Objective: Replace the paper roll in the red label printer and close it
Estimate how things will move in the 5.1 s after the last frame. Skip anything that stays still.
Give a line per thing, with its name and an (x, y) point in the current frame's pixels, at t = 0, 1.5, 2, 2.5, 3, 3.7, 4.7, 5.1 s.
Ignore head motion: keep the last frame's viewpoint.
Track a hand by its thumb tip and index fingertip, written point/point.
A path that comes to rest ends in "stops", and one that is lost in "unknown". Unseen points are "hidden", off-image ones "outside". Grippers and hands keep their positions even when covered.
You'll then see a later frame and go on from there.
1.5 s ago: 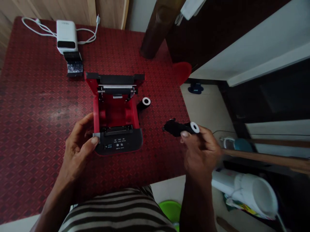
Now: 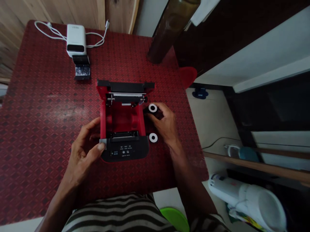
black paper roll with white end: (151, 109) (108, 122) (143, 119) (124, 128) (115, 121) (116, 125) hidden hidden
left hand: (105, 139)/(102, 118) (106, 140)/(103, 121) (105, 139)/(103, 121) (106, 139)/(103, 121) (106, 140)/(103, 121) (104, 139)/(103, 121) (108, 117)/(103, 101) (110, 128)/(103, 109)
right hand: (147, 113)/(148, 108) (118, 123)/(112, 123) (144, 126)/(144, 112) (134, 129)/(124, 124) (125, 121)/(117, 121) (127, 129)/(113, 135) (137, 141)/(128, 138) (134, 144)/(126, 144)

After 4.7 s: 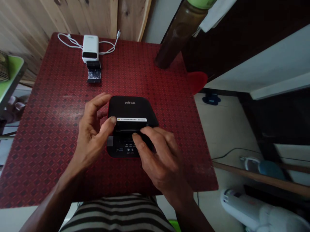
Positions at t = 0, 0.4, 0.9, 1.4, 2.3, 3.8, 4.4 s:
black paper roll with white end: hidden hidden hidden hidden (128, 126) (134, 119) (160, 110)
left hand: (116, 115)/(113, 101) (117, 126)/(112, 108) (117, 125)/(112, 109) (114, 137)/(110, 116) (114, 136)/(111, 115) (113, 138)/(111, 118) (112, 137)/(110, 118)
right hand: (142, 140)/(133, 136) (139, 142)/(131, 141) (137, 141)/(131, 139) (146, 148)/(149, 133) (146, 150)/(158, 131) (136, 121)/(131, 119) (156, 114)/(159, 108)

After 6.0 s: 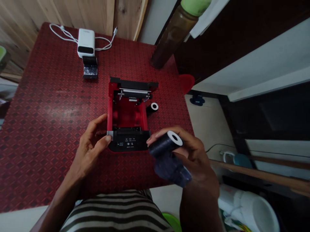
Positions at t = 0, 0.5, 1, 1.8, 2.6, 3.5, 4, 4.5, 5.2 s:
black paper roll with white end: (166, 143) (139, 128) (124, 119) (123, 121) (124, 120) (126, 121) (127, 121) (127, 121) hidden
left hand: (113, 132)/(110, 116) (112, 132)/(109, 116) (111, 134)/(109, 117) (112, 133)/(109, 117) (112, 133)/(108, 117) (106, 117)/(110, 111) (102, 95)/(112, 96) (116, 81)/(117, 82) (116, 123)/(108, 106)
right hand: (165, 152)/(156, 138) (134, 139)/(132, 126) (131, 120)/(126, 122) (129, 123)/(117, 127) (127, 123)/(124, 132) (134, 138)/(124, 143) (135, 140)/(126, 141) (135, 142)/(126, 140) (135, 137)/(137, 123)

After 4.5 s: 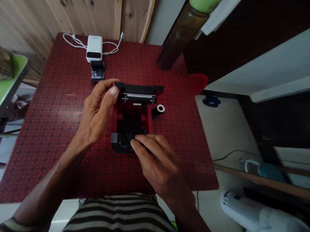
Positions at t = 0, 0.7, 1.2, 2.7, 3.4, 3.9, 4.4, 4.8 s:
black paper roll with white end: (131, 124) hidden hidden (131, 122) (128, 118) (180, 133) (158, 139) (158, 139)
left hand: (119, 85)/(122, 85) (120, 125)/(113, 108) (118, 127)/(115, 112) (116, 133)/(114, 115) stops
right hand: (138, 145)/(130, 142) (138, 139)/(140, 125) (139, 141)/(141, 124) (160, 124)/(150, 115) (129, 118)/(124, 119) (172, 135)/(176, 130) (158, 147)/(157, 132) (165, 125)/(167, 114)

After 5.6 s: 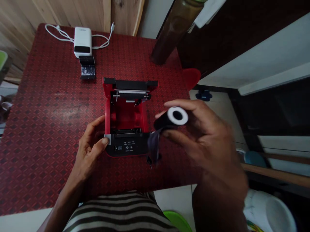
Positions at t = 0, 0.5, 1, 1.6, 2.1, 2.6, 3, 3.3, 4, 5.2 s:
red and black label printer: (128, 119) (127, 119) (128, 118) (127, 118) (127, 119) (128, 123) (127, 123) (126, 125) (127, 125) (128, 123)
black paper roll with white end: (172, 119) (122, 120) (122, 119) (122, 122) (123, 121) (126, 122) hidden hidden hidden (125, 122)
left hand: (109, 134)/(107, 116) (109, 135)/(108, 119) (108, 135)/(107, 118) (108, 135)/(107, 119) (99, 118)/(95, 102) (100, 71)/(121, 89) (114, 118)/(105, 96) (115, 124)/(107, 106) (109, 131)/(107, 113) (111, 132)/(108, 114)
right hand: (156, 125)/(158, 109) (127, 119)/(121, 122) (126, 117)/(120, 122) (128, 128)/(117, 136) (126, 134)/(124, 140) (137, 132)/(130, 137) (138, 140)/(130, 136) (135, 137)/(130, 135) (140, 140)/(141, 127) (149, 138)/(151, 122)

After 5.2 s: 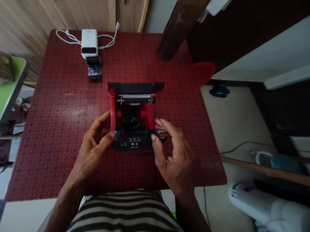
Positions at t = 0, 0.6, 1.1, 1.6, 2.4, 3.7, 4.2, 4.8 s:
red and black label printer: (133, 120) (133, 115) (134, 115) (134, 116) (133, 116) (134, 115) (137, 114) (137, 114)
black paper roll with white end: (162, 137) (162, 137) (162, 137) (162, 137) (162, 137) (165, 135) (156, 115) (130, 118)
black paper roll with white end: (130, 119) (128, 116) (128, 113) (209, 94) (158, 103) stops
left hand: (116, 129)/(113, 111) (123, 139)/(113, 111) (128, 139)/(115, 109) (129, 139)/(113, 109) (126, 138)/(112, 110) (127, 140)/(114, 111) stops
right hand: (155, 135)/(157, 118) (128, 110)/(122, 115) (131, 112)/(124, 113) (187, 100)/(196, 86) (158, 111)/(160, 97) (157, 146)/(160, 132) (155, 122)/(149, 113) (133, 114)/(130, 119)

